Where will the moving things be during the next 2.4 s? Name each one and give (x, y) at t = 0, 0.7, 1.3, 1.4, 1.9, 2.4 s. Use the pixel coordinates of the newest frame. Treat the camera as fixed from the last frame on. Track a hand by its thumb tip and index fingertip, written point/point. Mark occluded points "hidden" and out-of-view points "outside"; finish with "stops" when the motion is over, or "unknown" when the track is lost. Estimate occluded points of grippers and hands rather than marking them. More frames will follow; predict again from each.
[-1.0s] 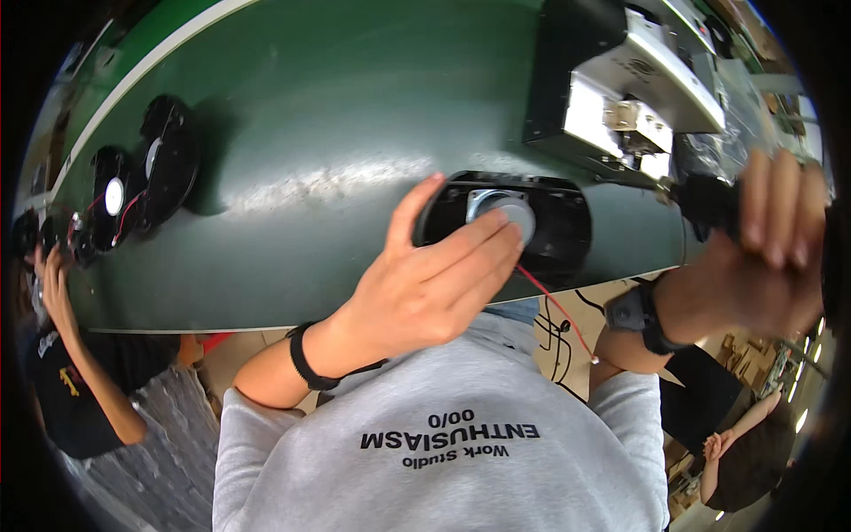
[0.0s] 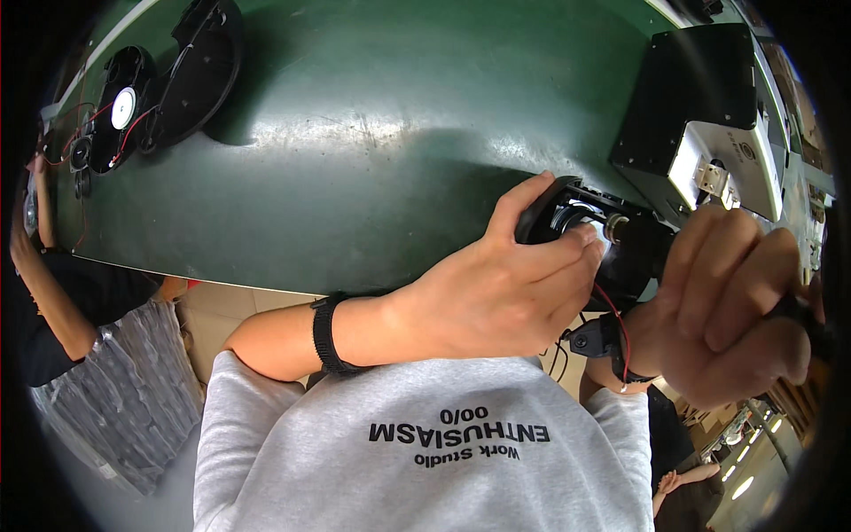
yellow and black electric screwdriver: (705, 277) (799, 333) (791, 292) (783, 310) (731, 341) (722, 341)
black speaker housing with silver driver and red wire: (588, 239) (576, 239) (572, 221) (571, 222) (579, 225) (578, 226)
left hand: (562, 281)/(569, 272) (550, 278)/(576, 264) (535, 271)/(571, 250) (536, 270)/(571, 249) (545, 271)/(576, 251) (549, 268)/(575, 254)

